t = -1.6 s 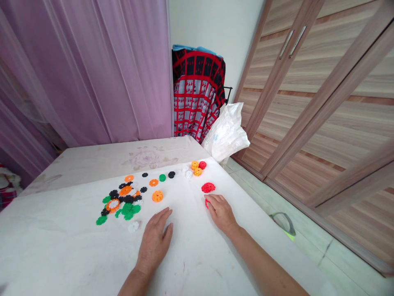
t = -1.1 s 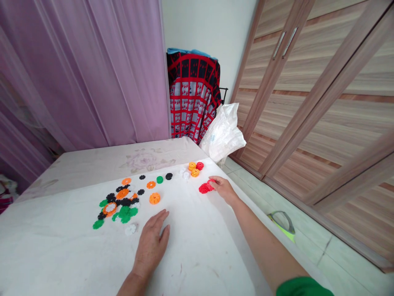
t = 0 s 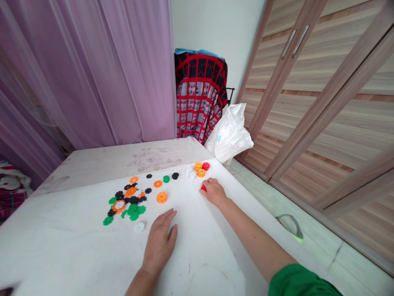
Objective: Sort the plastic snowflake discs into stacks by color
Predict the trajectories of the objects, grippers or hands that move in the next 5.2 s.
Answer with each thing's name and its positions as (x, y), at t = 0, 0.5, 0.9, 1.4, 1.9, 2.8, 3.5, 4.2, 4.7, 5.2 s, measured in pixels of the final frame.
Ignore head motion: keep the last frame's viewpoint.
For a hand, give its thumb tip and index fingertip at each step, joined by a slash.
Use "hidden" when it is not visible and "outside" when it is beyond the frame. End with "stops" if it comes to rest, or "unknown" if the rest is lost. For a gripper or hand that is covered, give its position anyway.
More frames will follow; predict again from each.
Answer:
red snowflake disc stack: (204, 187) (204, 188) (204, 189) (203, 190) (204, 190) (208, 189) (212, 174) (210, 171) stops
right hand: (201, 191)/(203, 187) (201, 190)/(200, 189) (206, 189)/(200, 185) (205, 193)/(201, 182) (210, 193)/(201, 190) (213, 194)/(205, 190) (213, 181)/(211, 174) (208, 177)/(211, 171) (209, 173)/(211, 172) (212, 179)/(214, 178)

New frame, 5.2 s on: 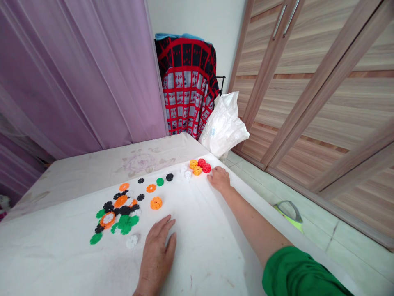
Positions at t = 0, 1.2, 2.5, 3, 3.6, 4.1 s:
right hand: (209, 175)/(212, 173) (207, 177)/(209, 173) (207, 180)/(209, 172) (197, 174)/(197, 168) (198, 173)/(200, 168) (206, 179)/(205, 176)

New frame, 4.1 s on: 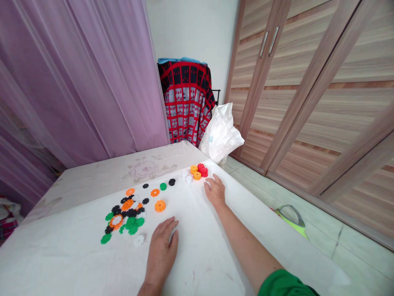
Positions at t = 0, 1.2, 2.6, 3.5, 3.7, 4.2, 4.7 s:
orange snowflake disc stack: (160, 206) (160, 206) (165, 208) stops
left hand: (175, 231)/(178, 223) (139, 282)/(137, 255) (114, 244)/(122, 233) (118, 235)/(121, 220) (123, 236)/(130, 224) (123, 250)/(131, 245) (128, 251)/(127, 240)
right hand: (207, 183)/(205, 180) (197, 236)/(193, 227) (164, 211)/(162, 201) (167, 205)/(165, 202) (164, 207)/(161, 206) (149, 239)/(145, 228) (147, 241)/(143, 234)

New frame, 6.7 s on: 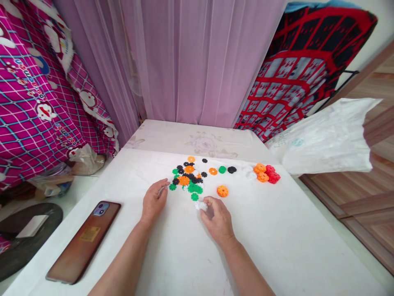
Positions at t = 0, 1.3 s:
right hand: (205, 210)/(203, 201) (203, 211)/(195, 201)

